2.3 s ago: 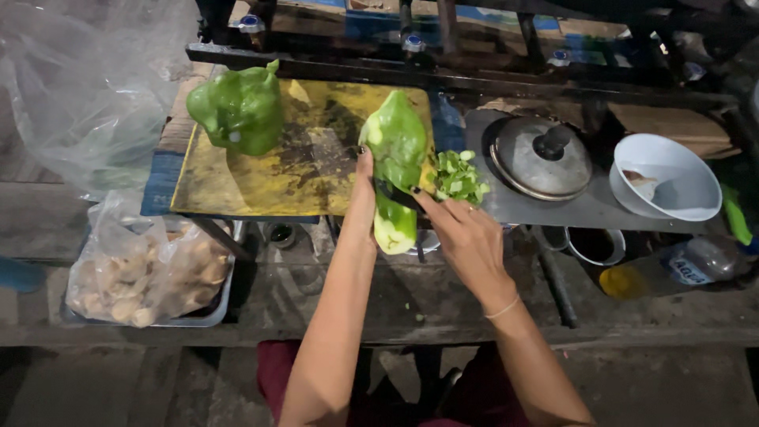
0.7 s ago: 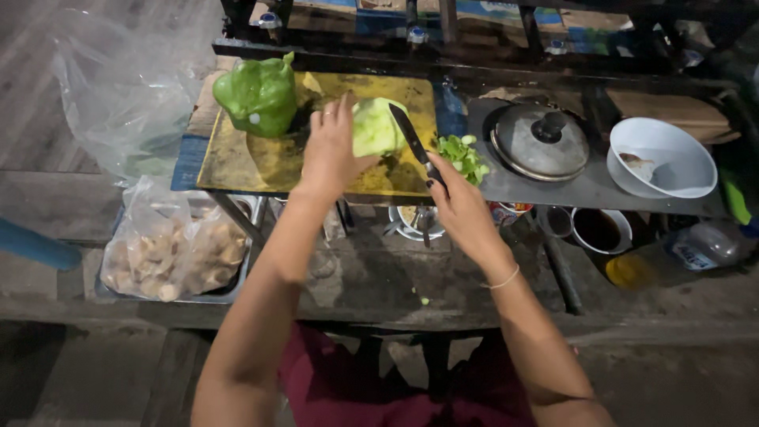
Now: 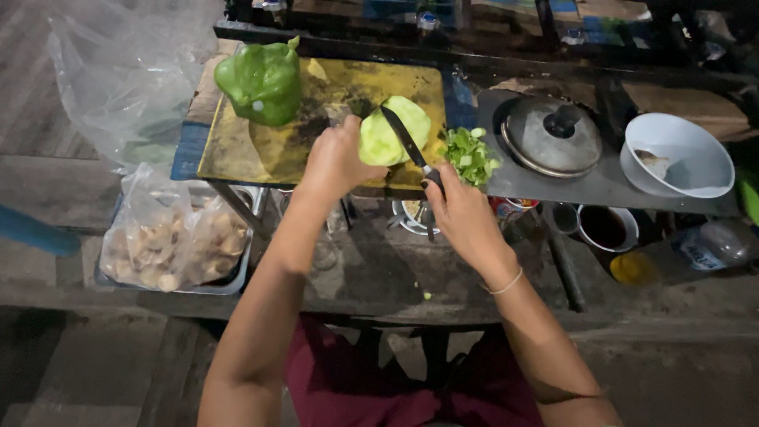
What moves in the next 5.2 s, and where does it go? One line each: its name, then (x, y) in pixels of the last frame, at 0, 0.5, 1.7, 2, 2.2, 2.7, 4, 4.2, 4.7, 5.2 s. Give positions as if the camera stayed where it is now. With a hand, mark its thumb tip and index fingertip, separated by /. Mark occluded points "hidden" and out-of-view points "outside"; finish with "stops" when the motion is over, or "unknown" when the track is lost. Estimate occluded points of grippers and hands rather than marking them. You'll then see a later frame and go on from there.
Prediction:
black-handled kitchen knife: (414, 149) (425, 148) (423, 146) (445, 132) (454, 163) (439, 163) (429, 160) (429, 160) (431, 165) (433, 159)
round bulb part of partly peeled green gourd: (396, 129) (416, 123) (422, 123) (419, 128) (413, 123) (419, 125) (427, 124) (427, 126) (427, 122) (423, 115)
long neck part of partly peeled green gourd: hidden (394, 149) (400, 161) (394, 160) (379, 153) (393, 155) (400, 157) (401, 159) (398, 151) (396, 146)
left hand: (382, 173)/(357, 130) (399, 175)/(375, 133) (388, 185)/(382, 136) (398, 176)/(377, 143) (396, 168)/(373, 141) (400, 172)/(376, 125) (390, 178)/(384, 139) (388, 182)/(384, 135) (391, 168)/(381, 129) (392, 171)/(377, 129)
right hand: (430, 184)/(436, 172) (439, 183)/(455, 173) (444, 180)/(434, 135) (455, 177)/(459, 141) (473, 203)/(478, 175) (459, 200)/(462, 174) (432, 178)/(438, 154) (436, 177)/(438, 155) (442, 193)/(454, 159) (440, 185)/(460, 175)

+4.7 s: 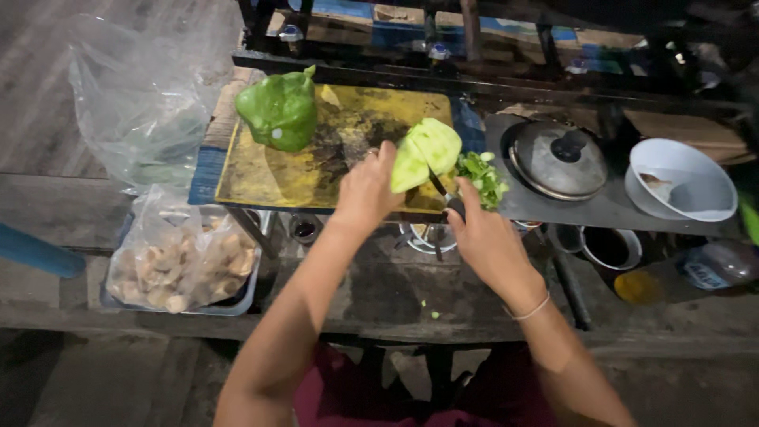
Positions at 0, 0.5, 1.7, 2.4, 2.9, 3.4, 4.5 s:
black-handled kitchen knife: (439, 186) (440, 180) (417, 170) (411, 166) (405, 166) (401, 174) (487, 225)
round bulb part of partly peeled green gourd: (434, 145) (430, 139) (418, 135) (407, 125) (417, 138) (417, 138) (416, 147)
long neck part of partly peeled green gourd: (406, 172) (404, 167) (385, 158) (373, 156) (378, 160) (362, 149) (338, 163)
left hand: (398, 188)/(388, 150) (400, 192)/(385, 151) (384, 187)/(380, 118) (377, 180)/(361, 113) (381, 183)/(364, 122) (372, 168)/(339, 121) (426, 170)/(413, 113)
right hand: (449, 213)/(461, 180) (448, 205)/(467, 195) (418, 188)/(434, 176) (423, 188)/(427, 168) (415, 194)/(419, 170) (414, 202)/(428, 192) (491, 267)/(501, 249)

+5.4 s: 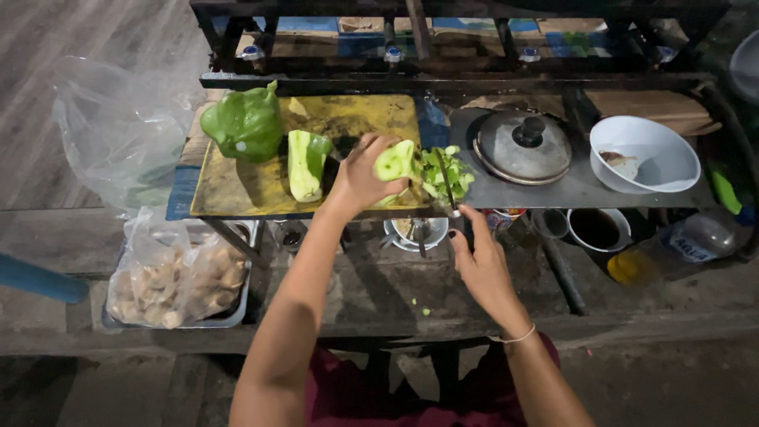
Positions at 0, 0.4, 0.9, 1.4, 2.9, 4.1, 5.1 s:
black-handled kitchen knife: (451, 197) (436, 206) (436, 205) (430, 214) (423, 212) (400, 192) (427, 149)
left hand: (406, 182)/(395, 138) (402, 184)/(392, 143) (418, 207)/(409, 177) (398, 206)/(384, 163) (399, 198)/(365, 161) (398, 194)/(364, 141) (393, 193)/(362, 144)
right hand: (453, 236)/(459, 207) (444, 243)/(450, 214) (447, 245)/(449, 215) (443, 253)/(442, 224) (438, 253)/(441, 228) (422, 223)/(414, 196) (441, 172)/(430, 139)

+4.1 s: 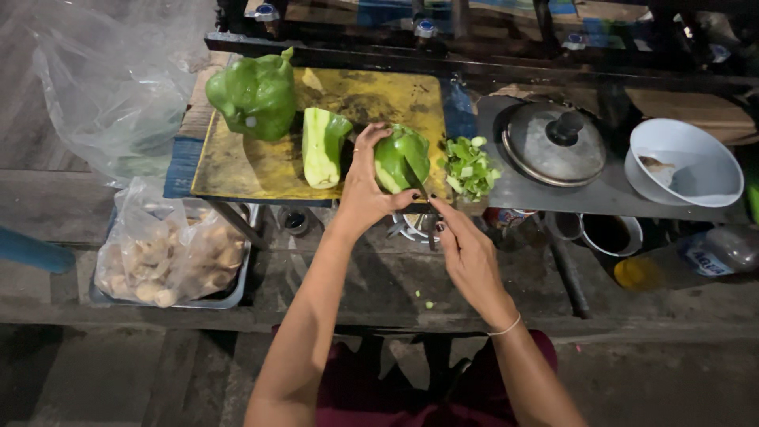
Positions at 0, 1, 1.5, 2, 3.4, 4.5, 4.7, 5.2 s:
black-handled kitchen knife: (422, 192) (455, 146) (467, 134) (474, 118) (415, 130) (418, 135) (414, 130) (465, 140)
right hand: (443, 228)/(437, 198) (467, 172)/(460, 136) (478, 176)/(457, 147) (462, 148)/(462, 143) (440, 168)/(429, 137) (439, 163)/(428, 131) (436, 156)/(429, 132) (457, 148)/(462, 143)

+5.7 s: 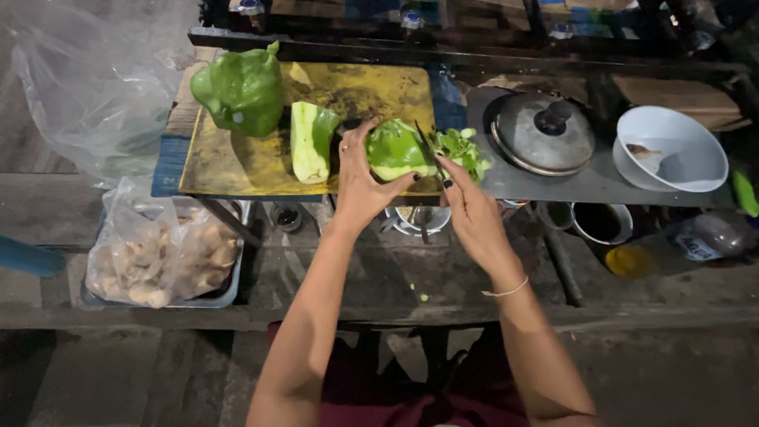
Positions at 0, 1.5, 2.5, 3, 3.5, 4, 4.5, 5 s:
black-handled kitchen knife: (432, 155) (434, 160) (433, 172) (421, 145) (418, 131) (437, 140) (431, 153) (413, 119)
left hand: (410, 175)/(375, 127) (415, 167)/(397, 160) (416, 161)/(399, 155) (407, 155)/(388, 148) (408, 148)/(393, 153) (406, 151)/(397, 150) stops
right hand: (450, 186)/(443, 155) (438, 185)/(440, 145) (451, 209)/(446, 177) (445, 176)/(436, 145) (441, 160)/(434, 133) (453, 160)/(441, 142) (455, 183)/(446, 155) (437, 150)/(427, 120)

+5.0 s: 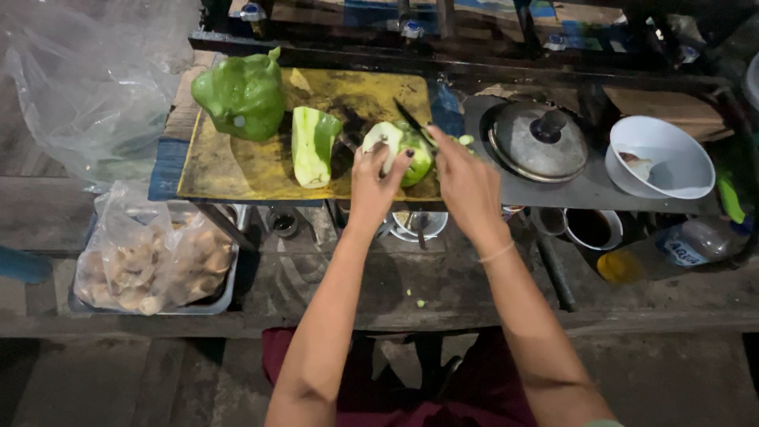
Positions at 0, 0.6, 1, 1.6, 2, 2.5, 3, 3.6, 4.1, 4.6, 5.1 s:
black-handled kitchen knife: (416, 125) (459, 108) (431, 151) (462, 112) (460, 142) (441, 168) (430, 137) (431, 143) (471, 143) (463, 139) (432, 168)
left hand: (410, 155)/(399, 151) (411, 162)/(402, 154) (418, 167)/(405, 158) (417, 169)/(405, 156) (416, 164)/(405, 157) (421, 188)/(403, 179) (421, 183)/(406, 174) (416, 178)/(401, 171) (406, 176)/(393, 165) (408, 171)/(392, 161) (405, 164)/(388, 154)
right hand: (440, 155)/(430, 126) (484, 156)/(469, 120) (455, 181)/(444, 151) (480, 150)/(471, 125) (478, 171)/(470, 136) (462, 201)/(451, 168) (447, 166)/(441, 143) (447, 173)/(443, 149) (474, 167)/(478, 141) (471, 166)/(468, 141) (446, 206)/(444, 172)

